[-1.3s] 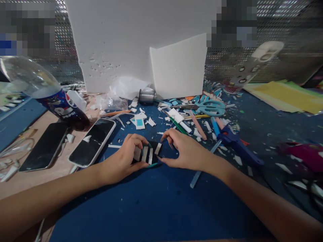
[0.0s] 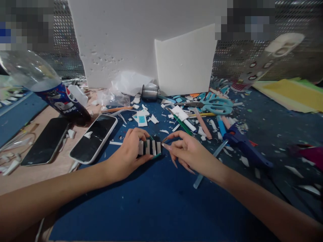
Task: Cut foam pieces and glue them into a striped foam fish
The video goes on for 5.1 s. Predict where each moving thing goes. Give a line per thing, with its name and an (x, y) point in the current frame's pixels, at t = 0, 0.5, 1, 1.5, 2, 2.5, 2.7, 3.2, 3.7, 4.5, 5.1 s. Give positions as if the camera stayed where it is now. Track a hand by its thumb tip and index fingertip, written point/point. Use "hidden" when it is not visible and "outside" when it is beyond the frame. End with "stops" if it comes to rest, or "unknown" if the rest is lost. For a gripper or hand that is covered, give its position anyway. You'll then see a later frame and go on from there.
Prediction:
left hand: (149, 150)/(145, 144) (149, 151)/(147, 143) (148, 150)/(146, 143) (148, 158)/(143, 143) (147, 158)/(142, 143) (147, 157)/(142, 144) (148, 158)/(143, 145) (148, 156)/(144, 145) (146, 160)/(142, 143) stops
right hand: (161, 145)/(165, 141) (164, 143)/(166, 140) (164, 144)/(165, 140) (167, 143)/(172, 135) (164, 159)/(163, 135) (165, 158)/(162, 135) (165, 157)/(163, 134) (165, 157)/(163, 134) (163, 156)/(163, 131) (160, 158)/(158, 135) (165, 158)/(162, 135)

